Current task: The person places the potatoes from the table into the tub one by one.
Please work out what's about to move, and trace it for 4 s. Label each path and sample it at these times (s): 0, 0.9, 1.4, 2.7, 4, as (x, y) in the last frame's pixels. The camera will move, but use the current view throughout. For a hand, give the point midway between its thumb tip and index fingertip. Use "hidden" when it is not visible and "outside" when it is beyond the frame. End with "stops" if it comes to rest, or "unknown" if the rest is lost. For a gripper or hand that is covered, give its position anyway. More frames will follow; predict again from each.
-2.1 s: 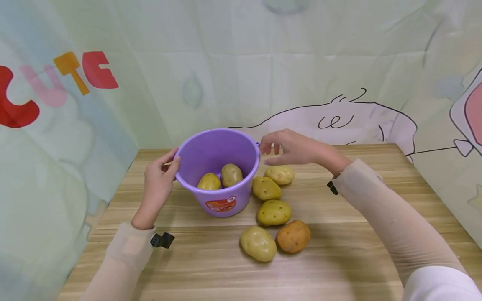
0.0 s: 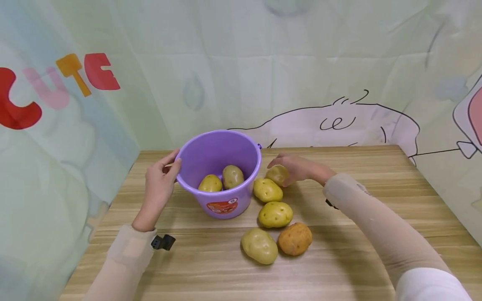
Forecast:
pale beige potato: (280, 176) (278, 176) (279, 175) (295, 170) (302, 164)
right hand: (267, 176) (266, 178) (267, 177) (279, 170) (286, 164)

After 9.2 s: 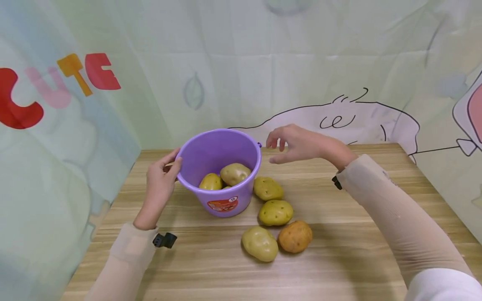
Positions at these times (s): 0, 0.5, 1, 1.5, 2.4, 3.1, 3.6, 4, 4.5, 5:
light yellow potato: (268, 189) (268, 189) (268, 189) (268, 189) (266, 187) (266, 187) (270, 185) (274, 181) (279, 174) (285, 165)
right hand: (260, 156) (259, 164) (256, 172) (252, 179) (248, 185) (249, 184) (254, 182) (258, 179) (263, 171) (269, 163)

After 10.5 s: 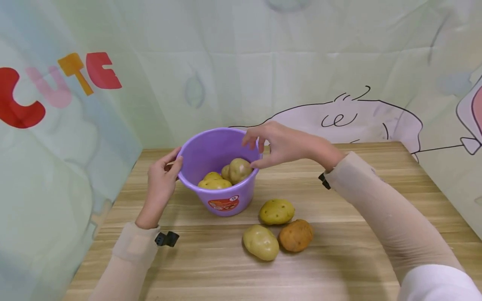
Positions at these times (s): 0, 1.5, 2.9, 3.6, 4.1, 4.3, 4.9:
yellow potato with dark spots: (276, 212) (276, 212) (275, 212) (274, 213) (275, 212) (276, 210) (281, 200)
right hand: (240, 157) (264, 188) (259, 212) (258, 216) (260, 215) (261, 212) (265, 201)

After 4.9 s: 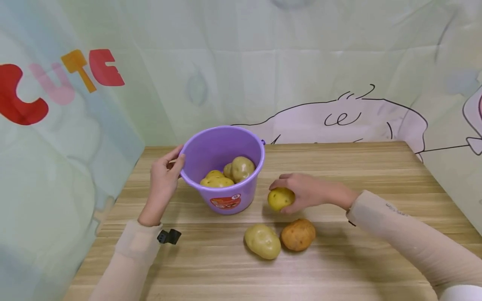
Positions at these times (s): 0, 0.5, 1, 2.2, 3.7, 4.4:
yellow potato with dark spots: (283, 199) (288, 192) (292, 183) (290, 159) (252, 144) (244, 147)
right hand: (267, 200) (272, 193) (275, 186) (271, 162) (236, 146) (229, 149)

